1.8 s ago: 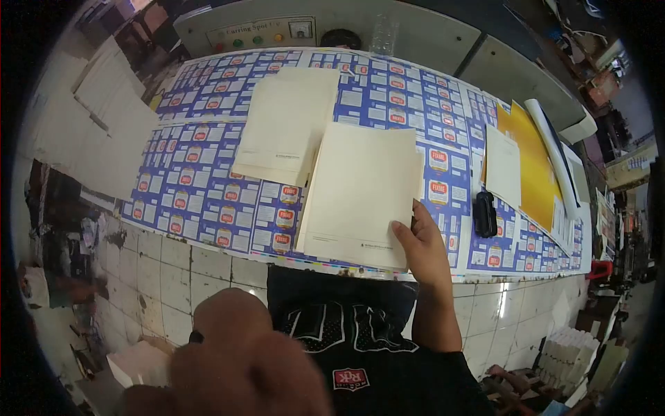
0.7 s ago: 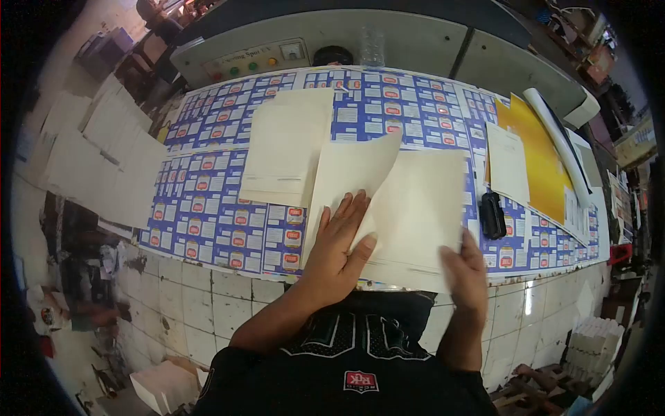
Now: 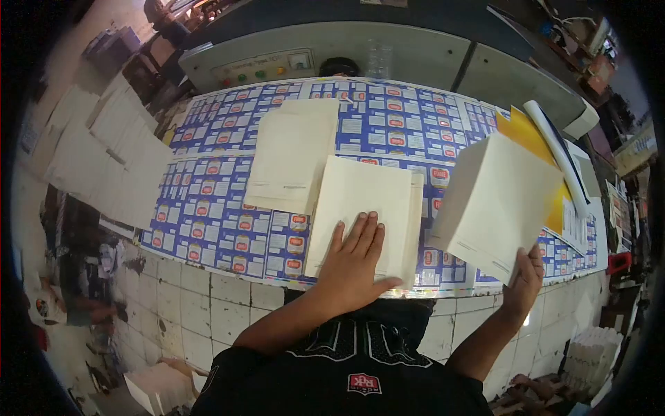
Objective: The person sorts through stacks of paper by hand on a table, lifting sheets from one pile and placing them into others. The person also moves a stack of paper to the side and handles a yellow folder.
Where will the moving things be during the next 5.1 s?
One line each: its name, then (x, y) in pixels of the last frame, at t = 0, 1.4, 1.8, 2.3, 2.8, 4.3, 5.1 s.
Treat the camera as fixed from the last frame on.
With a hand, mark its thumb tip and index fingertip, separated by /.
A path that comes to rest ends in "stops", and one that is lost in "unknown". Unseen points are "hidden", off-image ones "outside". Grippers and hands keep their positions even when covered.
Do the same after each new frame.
bunch of folded cream sheets: (499, 206) (491, 213) (354, 216) (517, 205) (355, 212) (388, 191) (294, 152)
left hand: (397, 274)/(378, 223) (384, 254)/(379, 219) (380, 246)/(371, 206) (396, 266)/(382, 223) (310, 204)/(307, 191) (328, 211)/(327, 195) (282, 171)/(267, 152)
right hand: (522, 248)/(525, 230) (511, 256)/(516, 231) (393, 225)/(387, 210) (530, 249)/(538, 229) (383, 238)/(382, 214) (402, 241)/(414, 208) (418, 248)/(423, 234)

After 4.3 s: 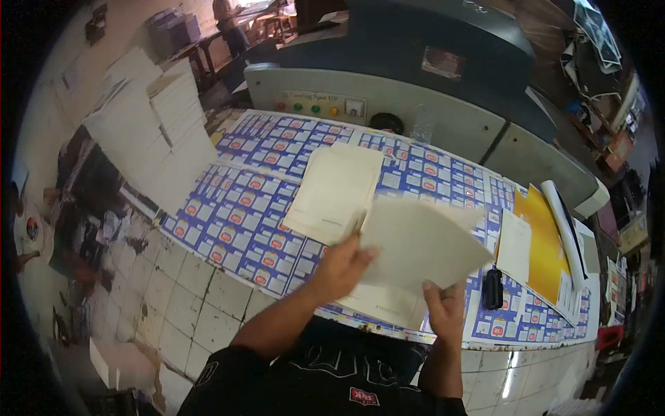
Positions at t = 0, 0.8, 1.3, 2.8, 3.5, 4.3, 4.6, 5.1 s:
bunch of folded cream sheets: (418, 242) (339, 191) stops
bunch of folded cream sheets: hidden (405, 269) (478, 280) (440, 279) (444, 279) (447, 264) (464, 264) (537, 295)
left hand: (374, 247)/(373, 235) (337, 205)/(327, 186) (417, 311)/(411, 271) (406, 297)/(402, 263) outside (461, 384)/(470, 382) (459, 381)/(467, 379) (414, 320)/(414, 277)
right hand: (423, 285)/(438, 260) (431, 296)/(436, 285) (494, 308)/(495, 307) (447, 298)/(452, 283) (455, 310)/(457, 295) (460, 283)/(467, 264) (471, 297)/(478, 276) (536, 330)/(540, 316)

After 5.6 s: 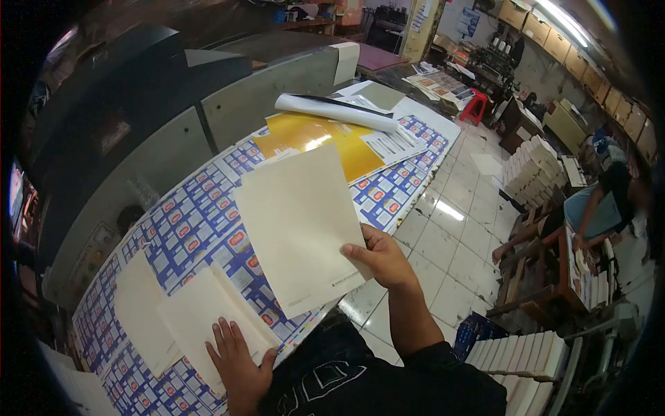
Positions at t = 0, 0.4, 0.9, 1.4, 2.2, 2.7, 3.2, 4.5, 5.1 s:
bunch of folded cream sheets: (302, 229) (286, 246) (216, 316) (207, 316) (195, 331) (298, 232) (199, 330) (230, 275) (206, 315)
left hand: (272, 347)/(230, 324) (245, 345)/(226, 322) (223, 350)/(200, 322) (228, 352)/(204, 324) (217, 352)/(174, 331) (255, 340)/(223, 319) (237, 346)/(203, 319) (234, 343)/(202, 323) (199, 347)/(183, 323)
right hand: (344, 245)/(337, 229) (332, 257)/(322, 241) (229, 335)/(229, 315) (232, 331)/(228, 302) (232, 332)/(225, 311) (349, 245)/(343, 219) (238, 324)/(233, 307) (284, 272)/(272, 252) (250, 318)/(239, 291)

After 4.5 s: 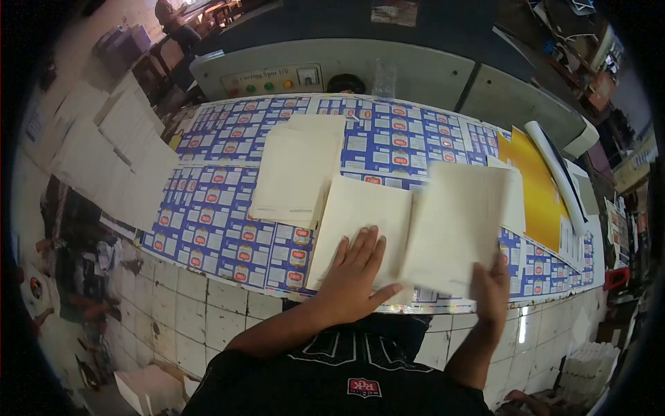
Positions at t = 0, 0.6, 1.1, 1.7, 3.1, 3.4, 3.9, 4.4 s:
bunch of folded cream sheets: (457, 229) (410, 237) (465, 221) (354, 234) (279, 179) stops
bunch of folded cream sheets: hidden hidden hidden hidden (365, 237) (382, 251) (480, 247) (481, 260)
left hand: (394, 276)/(381, 232) (373, 254)/(374, 219) (394, 288)/(384, 244) (306, 227)/(302, 213) (342, 239)/(323, 213) (397, 323)/(385, 265) (401, 301)/(389, 251) (388, 278)/(385, 244)
right hand: (477, 263)/(482, 240) (423, 270)/(432, 240) (488, 255)/(496, 237) (376, 267)/(388, 235) (398, 269)/(415, 249) (418, 261)/(432, 249) (498, 263)/(498, 259) (512, 268)/(513, 264)

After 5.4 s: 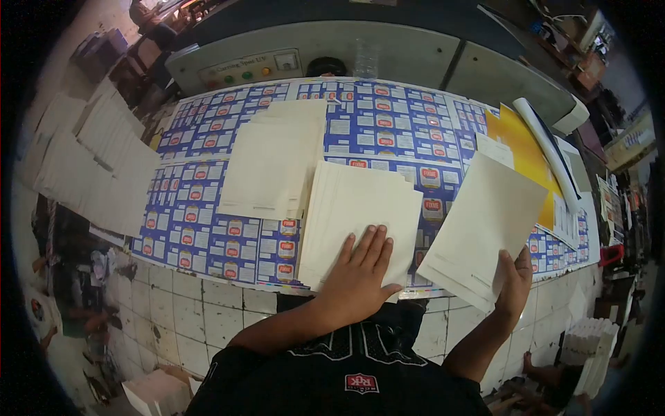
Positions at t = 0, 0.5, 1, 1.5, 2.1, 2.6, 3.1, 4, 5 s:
bunch of folded cream sheets: (485, 231) (462, 239) (400, 234) (487, 228) (486, 236) (404, 225) (432, 226) (467, 222) (393, 228)
left hand: (400, 283)/(388, 239) (379, 255)/(372, 216) (397, 270)/(384, 219) (389, 267)/(381, 232) (377, 270)/(377, 235) (388, 268)/(372, 217) (369, 252)/(365, 215) (377, 255)/(370, 223) (379, 253)/(364, 207)
right hand: (504, 251)/(510, 231) (489, 254)/(489, 233) (428, 250)/(430, 230) (508, 252)/(514, 234) (506, 258)/(515, 236) (438, 245)/(440, 228) (463, 249)/(469, 227) (496, 256)/(503, 234) (405, 246)/(413, 217)

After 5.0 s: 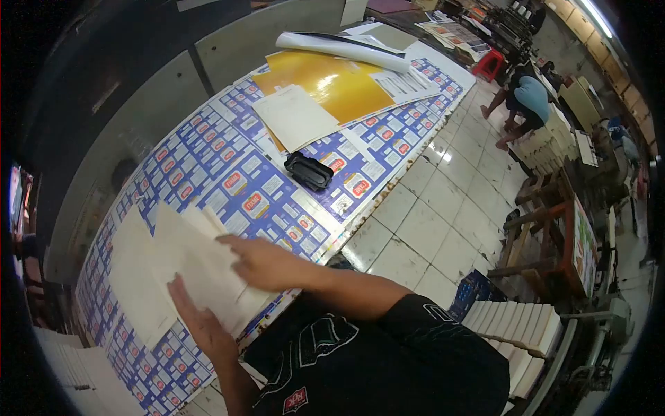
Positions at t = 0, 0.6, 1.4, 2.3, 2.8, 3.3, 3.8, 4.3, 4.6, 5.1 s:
bunch of folded cream sheets: (208, 268) (277, 169) (195, 284) (115, 303) (129, 305) stops
bunch of folded cream sheets: hidden hidden hidden (187, 292) (210, 274) (241, 228) (265, 212) (240, 227) (201, 279) (296, 167)
left hand: (200, 304)/(177, 276) (228, 295)/(209, 272) (174, 319)/(167, 307) (119, 330)/(118, 324) (125, 319)/(112, 321) (226, 302)/(190, 281) (230, 298)/(211, 273) (205, 312)/(187, 277) (222, 312)/(198, 273) (249, 298)/(220, 276)
right hand: (232, 269)/(223, 240) (330, 178)/(322, 147) (234, 275)/(219, 247) (209, 291)/(203, 245) (245, 255)/(252, 229) (280, 213)/(284, 210) (306, 210)/(301, 195) (288, 221)/(281, 205) (218, 265)/(214, 252) (336, 181)/(331, 159)

